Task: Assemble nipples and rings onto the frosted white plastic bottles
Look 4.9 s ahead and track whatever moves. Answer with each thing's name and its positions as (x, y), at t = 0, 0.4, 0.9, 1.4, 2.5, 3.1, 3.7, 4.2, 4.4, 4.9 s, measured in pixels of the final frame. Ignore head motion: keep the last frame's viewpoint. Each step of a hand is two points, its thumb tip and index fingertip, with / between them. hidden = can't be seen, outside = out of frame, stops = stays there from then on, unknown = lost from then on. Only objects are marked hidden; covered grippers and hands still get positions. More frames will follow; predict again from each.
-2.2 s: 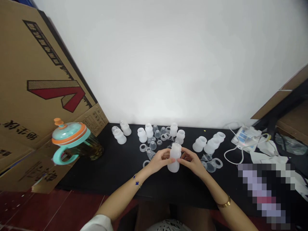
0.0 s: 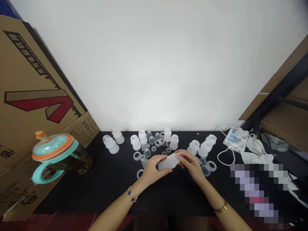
left hand: (172, 170)/(168, 158) (173, 172)/(168, 159) (172, 170)/(170, 160) (168, 163)/(169, 158) (170, 165)/(166, 156) (169, 164)/(168, 155) (170, 165)/(167, 154) (171, 167)/(168, 154) stops
right hand: (179, 157)/(176, 156) (180, 156)/(177, 157) (180, 155)/(177, 153) (177, 157)/(174, 153) (172, 163)/(170, 155) (173, 161)/(170, 153) (171, 162)/(169, 153) stops

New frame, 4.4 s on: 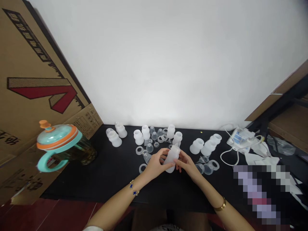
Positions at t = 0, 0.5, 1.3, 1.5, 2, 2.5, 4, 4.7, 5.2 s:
frosted white bottle with nipple and ring: (172, 159) (172, 159) (173, 159) (173, 159) (174, 159) (174, 159) (173, 171) stops
clear plastic bottle cap: (150, 148) (150, 148) (150, 148) (150, 148) (150, 148) (151, 146) (162, 150) (163, 154) (164, 152)
left hand: (174, 164)/(171, 151) (174, 164)/(171, 151) (170, 157)/(170, 149) (158, 146)/(158, 142) (152, 149)/(151, 143) (153, 147)/(152, 141) (160, 146)/(160, 144) (163, 149)/(164, 146) (165, 154)/(164, 145)
right hand: (174, 159)/(172, 151) (173, 160)/(172, 150) (174, 159)/(173, 149) (175, 158)/(174, 150) (175, 158)/(174, 150) (175, 158)/(173, 151) (171, 169)/(167, 161) stops

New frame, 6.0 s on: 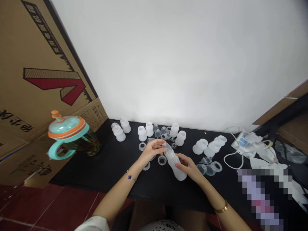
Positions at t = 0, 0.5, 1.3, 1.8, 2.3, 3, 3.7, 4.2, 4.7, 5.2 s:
frosted white bottle with nipple and ring: (176, 166) (177, 165) (177, 165) (177, 165) (177, 165) (177, 165) (177, 166) (177, 165) (177, 162) (180, 150)
left hand: (167, 149)/(166, 143) (166, 148)/(165, 142) (168, 148)/(166, 143) (168, 150)/(167, 143) (168, 150)/(167, 144) (168, 151)/(167, 144) (168, 151)/(167, 144) (168, 151)/(168, 144) (167, 148)/(166, 143) (164, 144)/(162, 141)
right hand: (174, 163)/(170, 156) (175, 163)/(171, 155) (175, 162)/(171, 155) (175, 162)/(171, 155) (175, 162)/(171, 155) (175, 162)/(171, 156) (175, 162)/(171, 157) (175, 161)/(171, 157) (177, 157)/(174, 150) (186, 152)/(185, 143)

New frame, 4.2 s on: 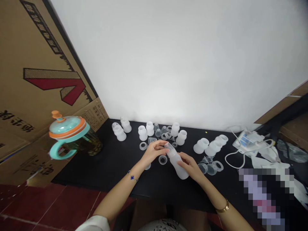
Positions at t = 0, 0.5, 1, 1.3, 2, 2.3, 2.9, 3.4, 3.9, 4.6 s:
frosted white bottle with nipple and ring: (178, 165) (178, 162) (181, 150) (184, 151) (183, 152) (184, 154) stops
clear plastic bottle cap: (169, 150) (168, 148) (166, 144) (169, 147) (169, 148) (168, 150) (167, 154) (167, 155) (167, 157) (167, 153)
left hand: (169, 150)/(169, 143) (168, 148)/(166, 143) (165, 143)/(162, 141) (168, 147)/(166, 144) (168, 147)/(166, 146) (172, 154)/(170, 145) (174, 162)/(174, 150) (174, 162)/(174, 150) (174, 164)/(173, 151) (173, 158)/(174, 148)
right hand: (176, 160)/(172, 156) (178, 157)/(175, 150) (187, 151)/(186, 142) (190, 149)/(187, 144) (187, 149)/(184, 144) (187, 149)/(184, 146) (186, 150)/(182, 147) (185, 153)/(182, 148) stops

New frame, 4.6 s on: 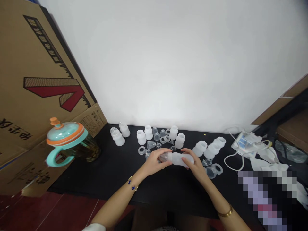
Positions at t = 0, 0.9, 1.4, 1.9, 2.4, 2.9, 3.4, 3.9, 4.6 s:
frosted white bottle with nipple and ring: (181, 159) (176, 161) (175, 161) (175, 161) (176, 160) (175, 161) (176, 159) stops
clear plastic bottle cap: (165, 157) (167, 146) (167, 147) (166, 148) (166, 147) (164, 151) (164, 148) stops
left hand: (172, 162)/(173, 151) (165, 155)/(164, 139) (164, 156)/(165, 141) (164, 156)/(165, 141) (166, 156)/(164, 140) (166, 157)/(166, 143) (165, 155)/(164, 141) stops
right hand: (182, 157)/(181, 151) (176, 164)/(174, 152) (175, 164)/(173, 153) (175, 165)/(172, 153) (174, 166)/(174, 152) (173, 168)/(172, 159) (173, 166)/(173, 157) (173, 165)/(173, 156) (176, 163)/(177, 153)

